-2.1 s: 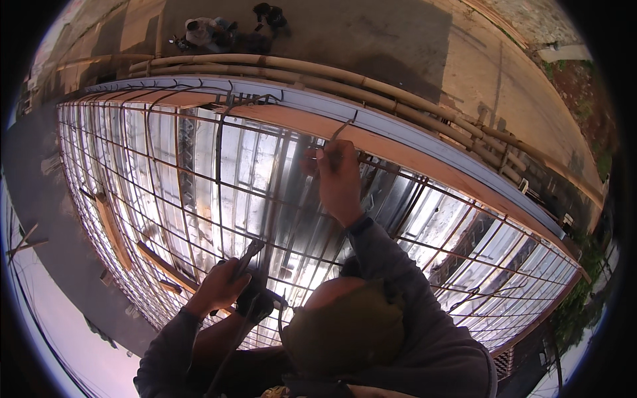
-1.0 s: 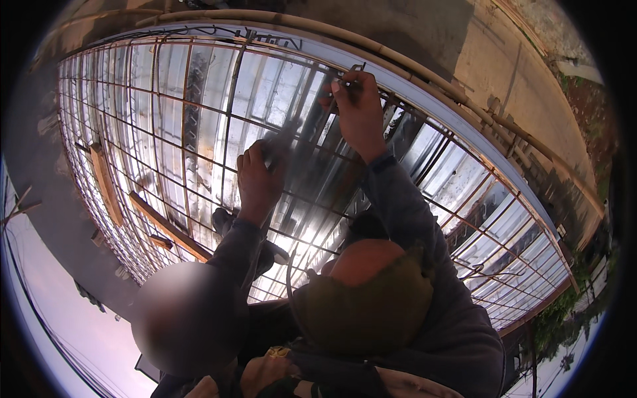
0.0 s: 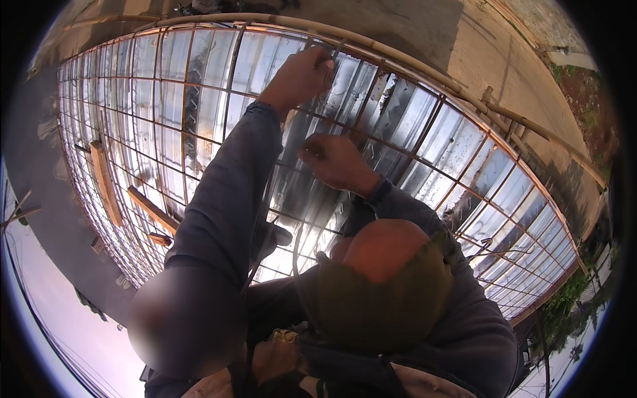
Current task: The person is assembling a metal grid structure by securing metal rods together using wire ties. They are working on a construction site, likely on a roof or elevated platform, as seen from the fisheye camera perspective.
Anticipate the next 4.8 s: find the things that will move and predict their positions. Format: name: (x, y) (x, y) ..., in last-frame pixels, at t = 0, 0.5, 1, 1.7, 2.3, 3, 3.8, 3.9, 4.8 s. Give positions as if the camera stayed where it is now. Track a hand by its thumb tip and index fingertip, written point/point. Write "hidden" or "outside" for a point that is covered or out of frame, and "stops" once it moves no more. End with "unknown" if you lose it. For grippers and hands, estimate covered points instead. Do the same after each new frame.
long-handled steel pincers: (282, 121) (283, 123) (270, 134) (272, 128) (274, 123) stops
steel rod with hooked end: (329, 62) (335, 59) (339, 57) (339, 53) (340, 59) (336, 64) (330, 60) stops
left hand: (329, 62)/(330, 66) (328, 65)/(328, 67) (332, 64)/(337, 68) (328, 71)/(338, 71) (333, 65)/(336, 76) (342, 60)/(344, 63) (338, 60)/(326, 55) (341, 58)/(330, 54) (339, 61)/(343, 55)
right hand: (304, 155)/(304, 146) (267, 143)/(272, 146) (276, 137)/(274, 131) (341, 149)/(335, 144) (395, 64)/(388, 59) (357, 29)/(350, 38) (337, 49)/(334, 44) (338, 53)/(337, 45) (337, 43)/(337, 45)

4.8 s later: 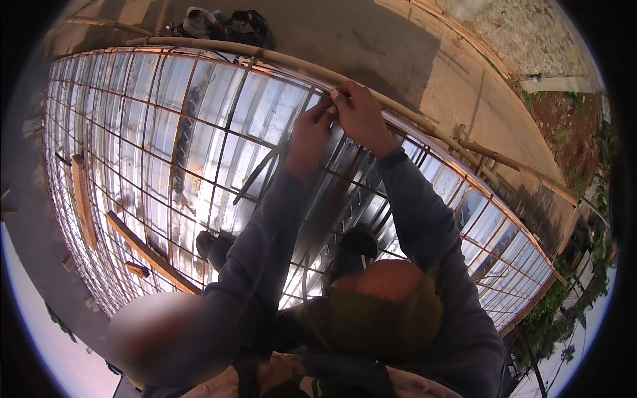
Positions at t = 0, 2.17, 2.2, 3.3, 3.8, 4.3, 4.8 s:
steel rod with hooked end: (324, 105) (330, 111) (331, 110) (335, 105) (340, 113) (338, 107) (340, 108)
left hand: (333, 110)/(335, 104) (335, 107)/(337, 105) (334, 107)/(337, 104) (334, 100)/(341, 114) (335, 105)/(345, 117) (344, 105)/(343, 102) (347, 104)/(339, 101)
right hand: (334, 93)/(332, 95) (353, 101)/(352, 95) (353, 103)/(353, 96) (336, 108)/(329, 112) (346, 113)/(342, 114) (344, 92)/(342, 84) (355, 109)/(358, 104)

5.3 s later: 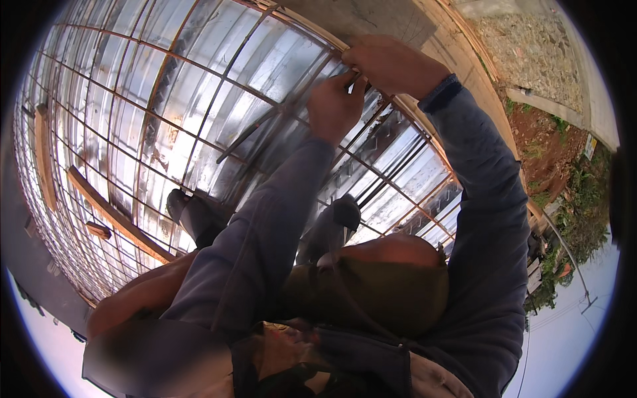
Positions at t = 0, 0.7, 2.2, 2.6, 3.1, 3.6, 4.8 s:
long-handled steel pincers: (258, 130) (258, 130) (454, 97) (416, 60) (414, 68) (409, 67) (431, 92)
left hand: (365, 79)/(356, 75) (364, 83)/(357, 72) (323, 135)/(316, 122) (388, 93)/(392, 111) (396, 99)/(404, 113) (401, 102)/(407, 117) (419, 101)/(426, 70)
right hand: (362, 69)/(355, 60) (401, 99)/(406, 87) (479, 136)/(479, 133) (441, 65)/(445, 58) (426, 71)/(433, 58) (424, 64)/(432, 56) (452, 114)/(452, 110)

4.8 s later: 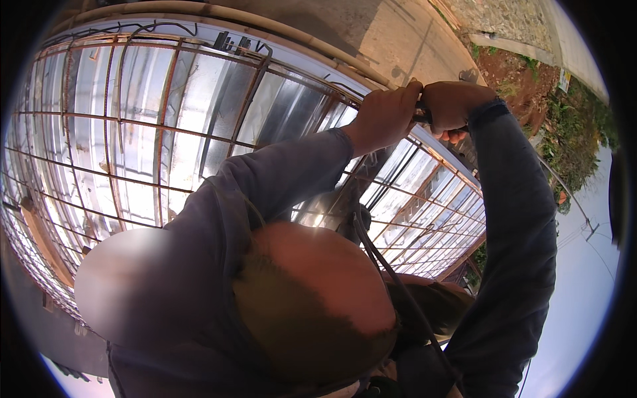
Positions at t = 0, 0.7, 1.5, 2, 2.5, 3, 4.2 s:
long-handled steel pincers: (420, 111) (404, 95) (423, 113) (430, 117) (328, 165) (323, 154) (406, 176)
left hand: (411, 125)/(415, 96) (392, 99)/(390, 66) (425, 121)/(422, 103) (426, 139)/(409, 126) (310, 141)/(320, 148) (300, 140)/(308, 145) (319, 155)/(316, 151)
right hand: (442, 141)/(441, 133) (432, 84)/(426, 77) (435, 110)/(439, 105) (437, 130)/(441, 120) (329, 196)/(345, 181) (326, 185)/(320, 174) (350, 157)/(349, 154)

